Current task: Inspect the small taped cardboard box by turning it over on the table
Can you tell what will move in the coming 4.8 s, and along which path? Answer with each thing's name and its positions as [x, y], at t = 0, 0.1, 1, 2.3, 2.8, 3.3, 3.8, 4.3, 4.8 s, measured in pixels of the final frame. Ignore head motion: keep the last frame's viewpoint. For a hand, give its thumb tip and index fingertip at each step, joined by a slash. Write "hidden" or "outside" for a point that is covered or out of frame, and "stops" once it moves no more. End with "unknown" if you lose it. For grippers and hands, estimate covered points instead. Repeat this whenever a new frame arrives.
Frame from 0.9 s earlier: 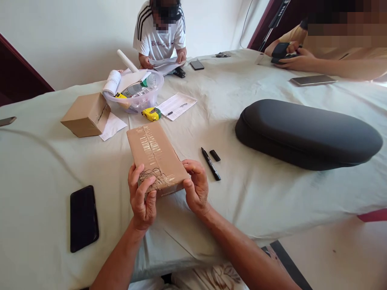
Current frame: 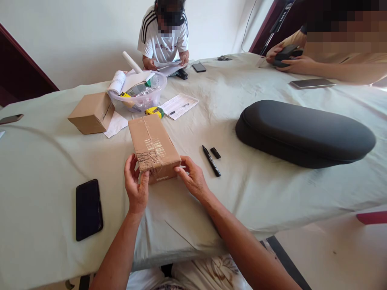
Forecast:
taped cardboard box with black scribbles: [154, 149] [154, 146] [154, 146] [159, 154] stops
left hand: [146, 171]/[133, 155] [147, 167]/[140, 156] [143, 171]/[131, 151] [150, 172]/[135, 154] [161, 175]/[142, 158] [157, 174]/[139, 158] [160, 175]/[141, 159] stops
right hand: [174, 166]/[173, 162] [174, 165]/[172, 162] [176, 162]/[169, 163] [167, 178]/[178, 153] [170, 171]/[175, 163] [174, 169]/[173, 164] [179, 166]/[175, 166] [175, 168]/[174, 167] [173, 171]/[173, 167]

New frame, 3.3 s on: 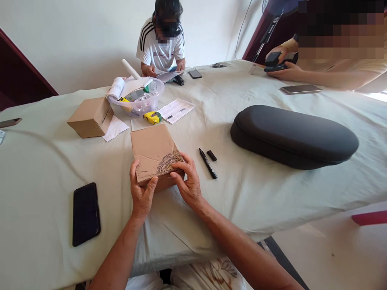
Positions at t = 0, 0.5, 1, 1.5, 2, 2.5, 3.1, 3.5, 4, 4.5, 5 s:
taped cardboard box with black scribbles: [157, 157] [158, 157] [157, 157] [156, 157] [155, 158] [155, 158] [153, 158] [146, 155] [151, 152] [150, 147] [148, 147]
left hand: [155, 176]/[138, 161] [158, 177]/[139, 162] [158, 178]/[140, 163] [156, 178]/[140, 163] [156, 177]/[141, 163] [153, 176]/[139, 162] [150, 175]/[136, 162] [138, 172]/[127, 162] [128, 174]/[127, 162] [139, 170]/[135, 163] [164, 177]/[133, 159]
right hand: [171, 171]/[171, 166] [176, 169]/[173, 169] [172, 170]/[172, 170] [171, 173]/[170, 170] [178, 168]/[171, 167] [183, 168]/[174, 160] [177, 170]/[174, 157] [174, 168]/[170, 159] [167, 177]/[171, 154] [163, 179]/[166, 157] [169, 176]/[169, 160]

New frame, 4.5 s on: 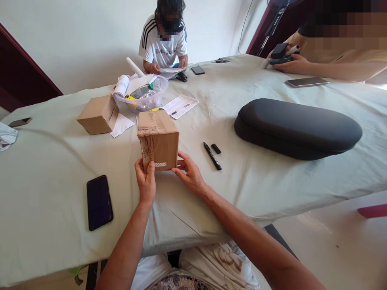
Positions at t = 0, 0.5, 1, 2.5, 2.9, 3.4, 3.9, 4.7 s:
taped cardboard box with black scribbles: [158, 141] [156, 141] [158, 140] [167, 147] [167, 148] [158, 147] [160, 144] [166, 145]
left hand: [148, 162]/[143, 157] [171, 168]/[142, 153] [166, 166]/[146, 151] [147, 165]/[147, 153] [149, 163]/[149, 153] [136, 163]/[142, 152] [148, 162]/[147, 151] [168, 167]/[151, 155]
right hand: [171, 171]/[173, 150] [177, 167]/[176, 152] [179, 165]/[178, 151] [193, 160]/[186, 153] [191, 160]/[189, 150] [181, 165]/[180, 149] [184, 162]/[181, 145] [173, 169]/[184, 144]

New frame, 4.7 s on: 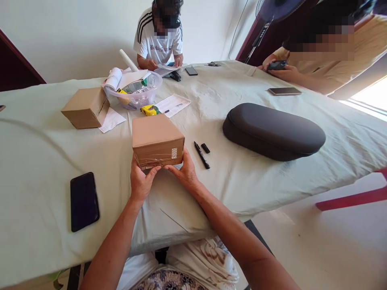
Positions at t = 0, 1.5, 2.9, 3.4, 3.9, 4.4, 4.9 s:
taped cardboard box with black scribbles: [158, 143] [157, 136] [159, 155] [161, 153] [163, 151] [151, 151] [153, 142]
left hand: [159, 165]/[142, 152] [146, 167]/[138, 150] [138, 172]/[118, 142] unknown
right hand: [164, 167]/[176, 142] [182, 154]/[179, 149] [196, 144]/[192, 151] [201, 143]/[197, 153] [202, 144]/[198, 153] [187, 150]/[184, 147] [178, 155]/[185, 144]

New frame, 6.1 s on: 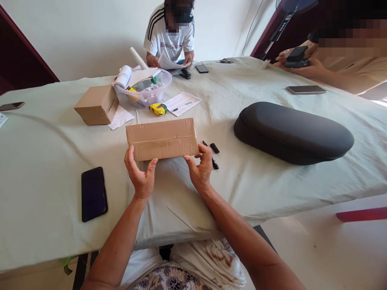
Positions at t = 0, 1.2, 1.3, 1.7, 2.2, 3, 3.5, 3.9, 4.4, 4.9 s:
taped cardboard box with black scribbles: [162, 140] [160, 137] [160, 136] [155, 136] [154, 138] [163, 144] [164, 143] [164, 145] stops
left hand: [156, 159]/[132, 145] [138, 158]/[137, 159] [136, 156]/[134, 154] [136, 158]/[123, 146] [143, 161]/[131, 151] [147, 162]/[138, 147] [150, 158]/[141, 145] [148, 156]/[141, 144] [149, 155]/[136, 137] [148, 155]/[136, 136]
right hand: [185, 155]/[194, 145] [187, 157]/[187, 157] [185, 156]/[186, 156] [171, 169]/[170, 170] [176, 170]/[183, 175] [181, 168]/[181, 161] stops

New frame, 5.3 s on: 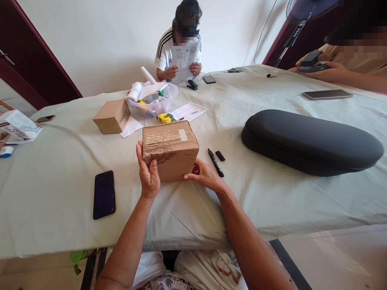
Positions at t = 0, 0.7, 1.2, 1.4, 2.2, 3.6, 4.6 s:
left hand: [153, 160]/[136, 144] [154, 160]/[148, 145] [154, 163]/[148, 149] [159, 169]/[149, 155] [170, 173]/[152, 158] stops
right hand: [182, 176]/[185, 166] [183, 177]/[185, 166] [183, 177]/[185, 168] [185, 176]/[185, 168] [156, 155]/[174, 129] [162, 154]/[178, 131] [176, 157]/[195, 135]

